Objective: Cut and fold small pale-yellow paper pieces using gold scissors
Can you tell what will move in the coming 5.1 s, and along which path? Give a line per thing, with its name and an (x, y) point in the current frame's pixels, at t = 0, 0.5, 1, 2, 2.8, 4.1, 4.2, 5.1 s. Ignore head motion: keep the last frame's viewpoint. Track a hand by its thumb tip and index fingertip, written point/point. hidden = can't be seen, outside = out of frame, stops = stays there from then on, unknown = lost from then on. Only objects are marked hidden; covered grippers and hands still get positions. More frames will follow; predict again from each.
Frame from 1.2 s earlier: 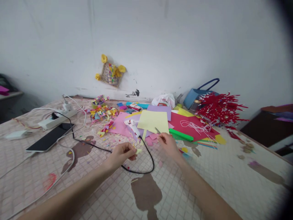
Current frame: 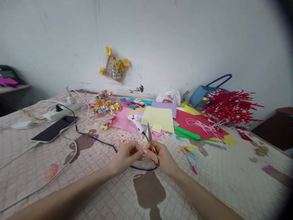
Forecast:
gold scissors: (152, 145) (153, 144) (152, 144) (151, 145) (147, 151) stops
small pale-yellow paper piece: (144, 152) (144, 150) (142, 149) (142, 151) (139, 135) stops
left hand: (145, 152)/(141, 155) (145, 150)/(141, 153) (145, 152)/(141, 153) (145, 151)/(141, 153) (138, 135)/(136, 138) stops
right hand: (144, 152)/(146, 153) (146, 148)/(147, 152) (145, 148)/(147, 152) (145, 150)/(146, 154) (144, 152)/(146, 161) stops

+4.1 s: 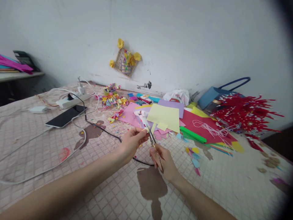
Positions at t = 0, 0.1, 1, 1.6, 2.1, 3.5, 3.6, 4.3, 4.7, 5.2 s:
right hand: (150, 148)/(152, 157) (151, 148)/(152, 157) (148, 150)/(152, 158) (147, 151)/(151, 158) (149, 150)/(153, 159) (149, 151)/(153, 159) (149, 152)/(154, 160) (148, 152)/(155, 162) (147, 153)/(154, 163) (151, 148)/(151, 161)

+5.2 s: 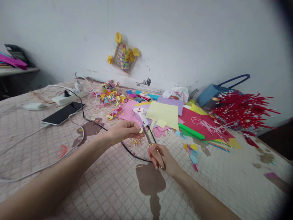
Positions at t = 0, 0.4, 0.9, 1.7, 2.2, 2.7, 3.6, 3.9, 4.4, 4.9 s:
gold scissors: (151, 145) (171, 130) (168, 127) (171, 130) stops
small pale-yellow paper piece: (141, 130) (144, 137) (147, 139) (150, 143) (149, 144) (148, 146) (148, 146) (149, 144) (147, 147) (147, 148)
left hand: (143, 130)/(141, 131) (147, 136)/(143, 138) (150, 137)/(147, 140) (150, 141)/(148, 140) (150, 142)/(148, 141) (150, 143)/(149, 142) (149, 144)/(150, 142) (149, 142)/(151, 141) (150, 145)/(149, 144) (150, 145)/(149, 143)
right hand: (150, 145)/(150, 158) (170, 133)/(173, 136) (168, 131)/(166, 131) (153, 145)/(152, 148) (152, 145)/(151, 146) (152, 146)/(151, 147) (152, 145)/(152, 148) (153, 145)/(153, 147) (151, 145)/(152, 150) (150, 150)/(151, 146)

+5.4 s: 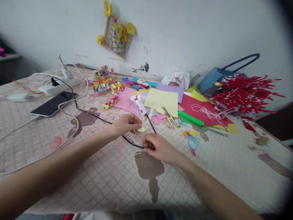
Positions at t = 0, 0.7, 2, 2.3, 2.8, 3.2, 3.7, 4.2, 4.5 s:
small pale-yellow paper piece: (141, 129) (137, 151) (136, 152) (135, 152) (136, 151) (136, 151) (135, 153) (135, 156) (136, 155)
left hand: (143, 127)/(141, 124) (139, 148)/(140, 148) (138, 149)/(138, 148) (138, 149)/(138, 148) (139, 148)/(140, 146) (139, 147)/(140, 146) (139, 148)/(139, 146) (136, 152)/(139, 149) (135, 153)/(137, 150)
right hand: (147, 149)/(145, 146) (146, 147)/(143, 147) (143, 152)/(140, 154) (143, 151)/(140, 153) (143, 151)/(140, 150) (143, 150)/(140, 150) (141, 154)/(138, 156) (140, 154)/(139, 158) (139, 156)/(138, 158)

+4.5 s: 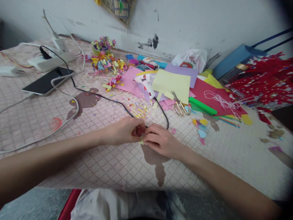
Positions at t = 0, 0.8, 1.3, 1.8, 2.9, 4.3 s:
left hand: (141, 139)/(143, 136) (142, 139)/(143, 135) (142, 140)/(143, 135) (142, 140)/(142, 136) (142, 141)/(144, 134) (134, 152)/(142, 148)
right hand: (145, 142)/(144, 144) (145, 141)/(145, 143) (146, 142)/(145, 144) (146, 141)/(145, 143) (146, 140)/(146, 140) (148, 137)/(146, 139)

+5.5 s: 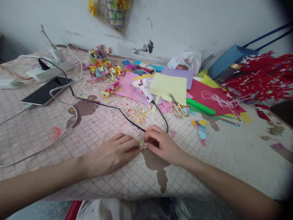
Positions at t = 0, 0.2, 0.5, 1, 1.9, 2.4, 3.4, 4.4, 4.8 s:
left hand: (135, 157)/(144, 154) (133, 158)/(142, 153) (133, 158)/(141, 154) (132, 158)/(140, 154) (132, 157)/(145, 150) (134, 159)/(143, 153) (140, 140)/(143, 143) (139, 143)/(144, 144) (140, 143)/(144, 145)

